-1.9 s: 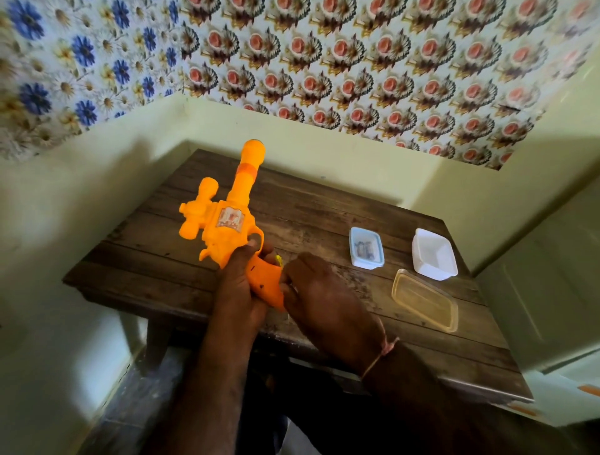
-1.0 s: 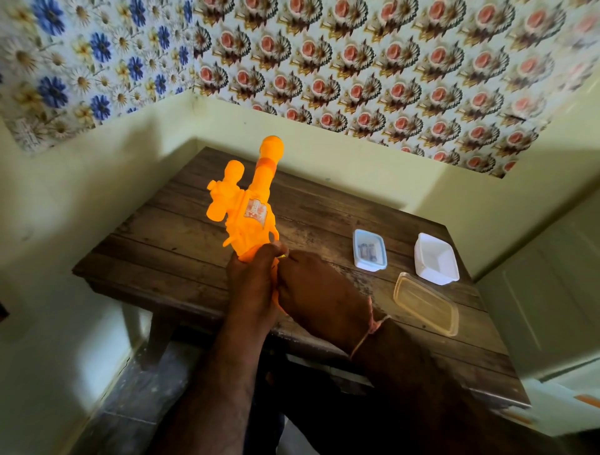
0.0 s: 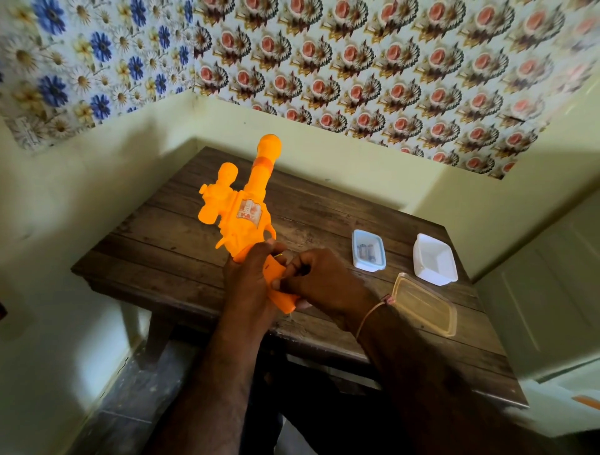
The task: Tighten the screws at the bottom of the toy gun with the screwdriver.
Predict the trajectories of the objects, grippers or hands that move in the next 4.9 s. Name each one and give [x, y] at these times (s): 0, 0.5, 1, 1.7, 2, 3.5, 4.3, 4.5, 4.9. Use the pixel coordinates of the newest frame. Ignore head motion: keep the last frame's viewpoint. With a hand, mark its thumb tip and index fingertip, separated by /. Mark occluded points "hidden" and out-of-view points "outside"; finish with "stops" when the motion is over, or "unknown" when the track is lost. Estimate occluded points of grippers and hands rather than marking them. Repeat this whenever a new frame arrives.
orange toy gun: [247, 215] [204, 218] [210, 217] [239, 215] [239, 215] [234, 218] [241, 213] stops
yellow screwdriver: [285, 263] [285, 263] [285, 270] [318, 262] [310, 262] [287, 251] [295, 274] stops
left hand: [274, 240]/[280, 243] [234, 233]/[234, 227] [239, 234]/[238, 227] [265, 233]/[268, 236] [264, 234]/[267, 236] [263, 237]/[258, 228] [268, 238]/[265, 229] stops
right hand: [274, 281]/[282, 286] [279, 292]/[294, 280] [290, 290]/[294, 287] [287, 271]/[291, 262] [281, 270]/[283, 264] [300, 243]/[296, 215] [283, 269]/[289, 262] [297, 274]/[301, 268] [289, 274]/[299, 267]

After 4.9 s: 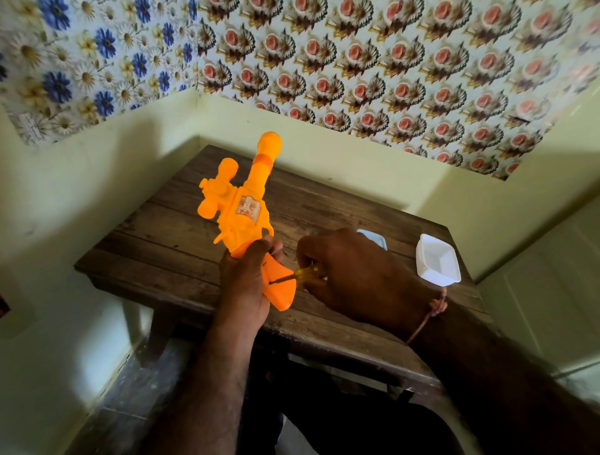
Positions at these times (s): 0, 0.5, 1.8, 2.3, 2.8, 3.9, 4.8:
orange toy gun: [247, 211] [244, 211] [239, 211] [237, 212] [236, 211] [239, 210] [233, 210]
left hand: [273, 237]/[267, 226] [270, 236]/[265, 224] [266, 236]/[257, 222] [265, 236]/[255, 222] [264, 236]/[257, 222] [265, 236]/[259, 224] [261, 236]/[254, 223]
right hand: [293, 273]/[304, 266] [292, 274]/[296, 256] [288, 275]/[290, 254] [297, 272]/[290, 261] [285, 272]/[296, 260] [277, 292]/[285, 256] [282, 276]/[297, 269]

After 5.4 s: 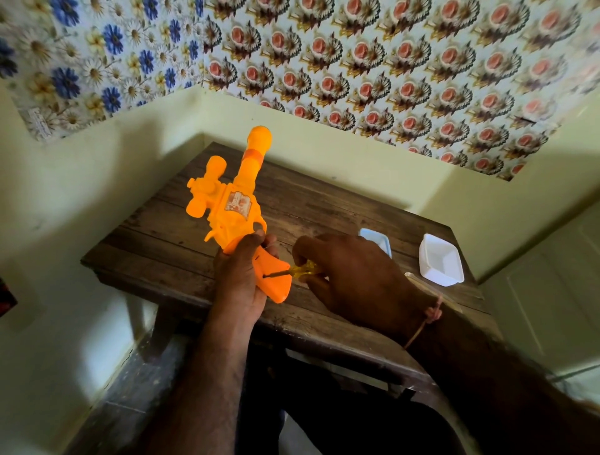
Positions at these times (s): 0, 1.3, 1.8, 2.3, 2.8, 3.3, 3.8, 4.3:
orange toy gun: [237, 206] [236, 206] [233, 205] [235, 207] [234, 206] [215, 205] [220, 209] [231, 216]
yellow screwdriver: [298, 270] [296, 268] [296, 272] [295, 269] [297, 273] [348, 261] [343, 286] [365, 297]
left hand: [263, 233]/[255, 219] [266, 231]/[255, 217] [261, 231]/[251, 216] [264, 231]/[255, 218] [264, 230]/[253, 216] [245, 227]/[242, 218] [248, 227]/[253, 222] [247, 224]/[263, 239]
right hand: [300, 272]/[298, 263] [284, 272]/[293, 261] [294, 278]/[285, 259] [288, 270]/[300, 266] [286, 280]/[289, 256] [350, 263]/[352, 270] [345, 291]/[354, 288] [255, 282]/[265, 245]

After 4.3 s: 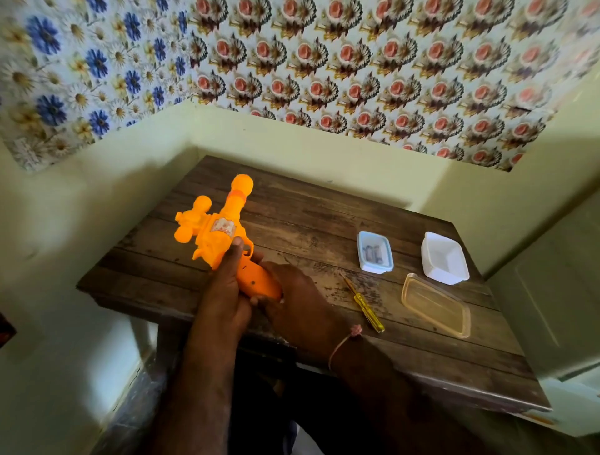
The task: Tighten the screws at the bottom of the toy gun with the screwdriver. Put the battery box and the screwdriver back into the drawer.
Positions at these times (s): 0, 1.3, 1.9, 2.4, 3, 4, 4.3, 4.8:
white plastic container: [444, 258] [444, 258] [444, 258] [444, 258] [444, 258] [444, 258] [445, 259] [351, 250]
translucent tan lid: [436, 305] [436, 305] [436, 305] [448, 300] [438, 280] [349, 269] [350, 268] [328, 264]
left hand: [240, 238]/[258, 251] [341, 252]/[344, 241] [342, 258]/[346, 248] [334, 255]/[339, 247] [346, 262]/[352, 253] [322, 266]/[329, 257] [322, 265]/[328, 259] [308, 260]/[313, 244]
right hand: [252, 296]/[260, 257] [429, 287]/[445, 271] [415, 287]/[427, 277] [397, 302]/[402, 290] [406, 283]/[416, 287] [417, 256]/[416, 254] [444, 284]/[445, 281] [363, 302]/[352, 281]

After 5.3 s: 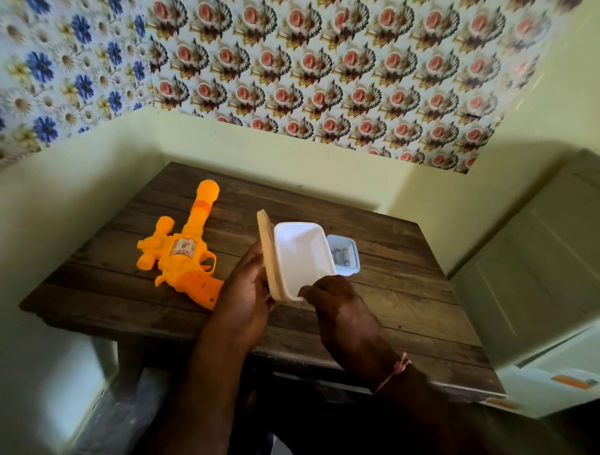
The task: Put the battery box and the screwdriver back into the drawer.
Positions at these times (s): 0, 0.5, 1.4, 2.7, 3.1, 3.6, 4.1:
white plastic container: [304, 259] [297, 265] [302, 281] [307, 291] [304, 294] [305, 298] [300, 289]
translucent tan lid: [270, 257] [284, 268] [302, 279] [306, 290] [304, 294] [305, 297] [299, 287]
left hand: [268, 251]/[281, 237] [291, 258]/[281, 251] [294, 259]/[292, 261] [288, 253]/[299, 272] [287, 255]/[300, 274] [291, 257]/[300, 278] [278, 254]/[288, 279]
right hand: [317, 309]/[299, 293] [306, 306]/[300, 293] [333, 250]/[322, 252] [324, 233]/[314, 259] [310, 234]/[306, 261] [294, 240]/[304, 258] [326, 273]/[298, 298]

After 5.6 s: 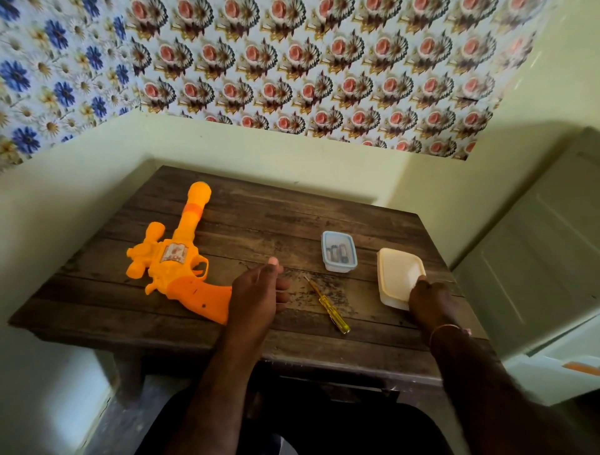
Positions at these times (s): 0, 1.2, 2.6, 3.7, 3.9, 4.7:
yellow screwdriver: [327, 305] [327, 305] [363, 245] [304, 183] [313, 124] outside
small blue-lidded battery box: [339, 251] [339, 251] [358, 255] [316, 205] [325, 158] outside
white plastic container: [400, 281] [399, 282] [401, 284] [361, 227] [367, 208] outside
translucent tan lid: [401, 276] [401, 278] [401, 279] [363, 223] [368, 205] outside
left hand: [272, 258]/[285, 269] [283, 263]/[292, 278] [343, 250]/[331, 256] [304, 216]/[304, 225] [309, 193]/[309, 198] outside
right hand: [423, 275]/[422, 290] [410, 256]/[426, 263] [414, 278]/[413, 295] [379, 227]/[376, 230] [386, 205]/[382, 211] outside

